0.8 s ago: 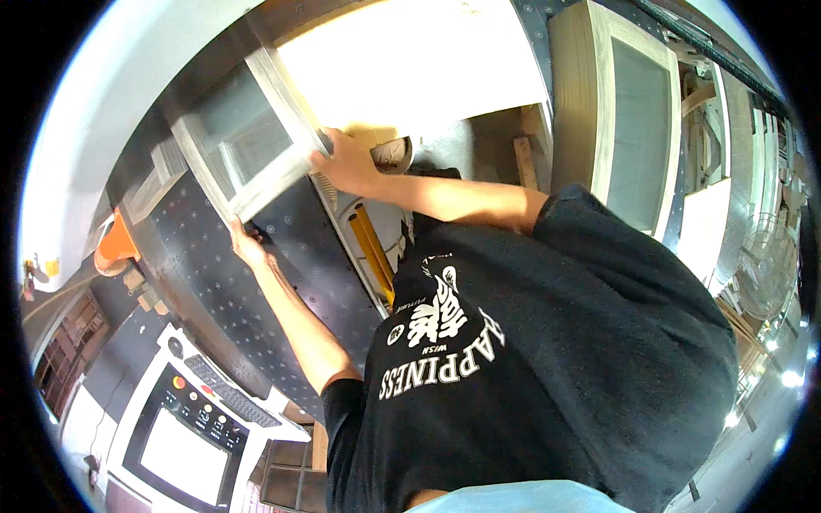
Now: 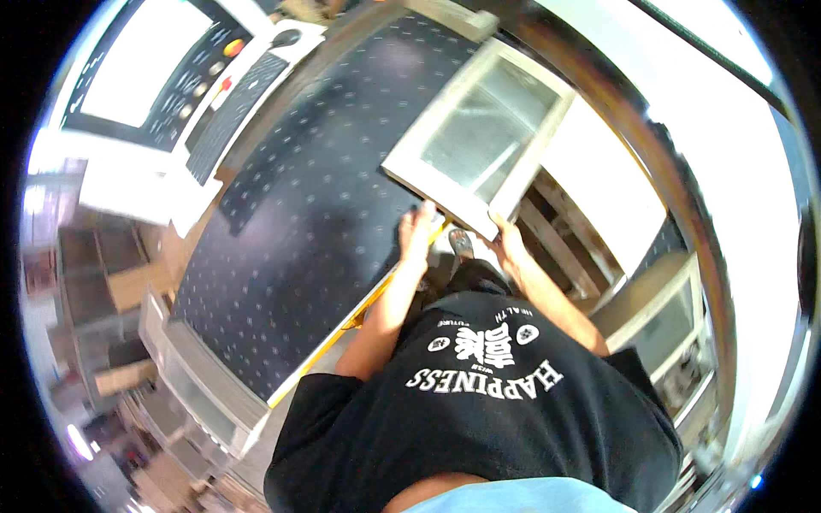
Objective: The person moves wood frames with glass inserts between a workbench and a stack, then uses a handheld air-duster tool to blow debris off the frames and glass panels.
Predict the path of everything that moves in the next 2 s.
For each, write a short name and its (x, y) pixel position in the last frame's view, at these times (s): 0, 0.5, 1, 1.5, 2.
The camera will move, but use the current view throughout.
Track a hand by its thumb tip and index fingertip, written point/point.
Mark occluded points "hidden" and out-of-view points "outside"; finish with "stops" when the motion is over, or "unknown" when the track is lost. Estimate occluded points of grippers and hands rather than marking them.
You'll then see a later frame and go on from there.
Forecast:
wood frame with glass insert: (481, 131) (454, 176) (380, 219) (240, 370) (202, 418)
left hand: (428, 202)/(432, 208) (395, 228)/(396, 227) (320, 299)/(330, 295) (266, 445)/(274, 430) (250, 481)/(256, 468)
right hand: (495, 211)/(484, 214) (504, 196)/(490, 199) (479, 182)/(466, 182) (241, 279)/(248, 271) (174, 360)/(183, 353)

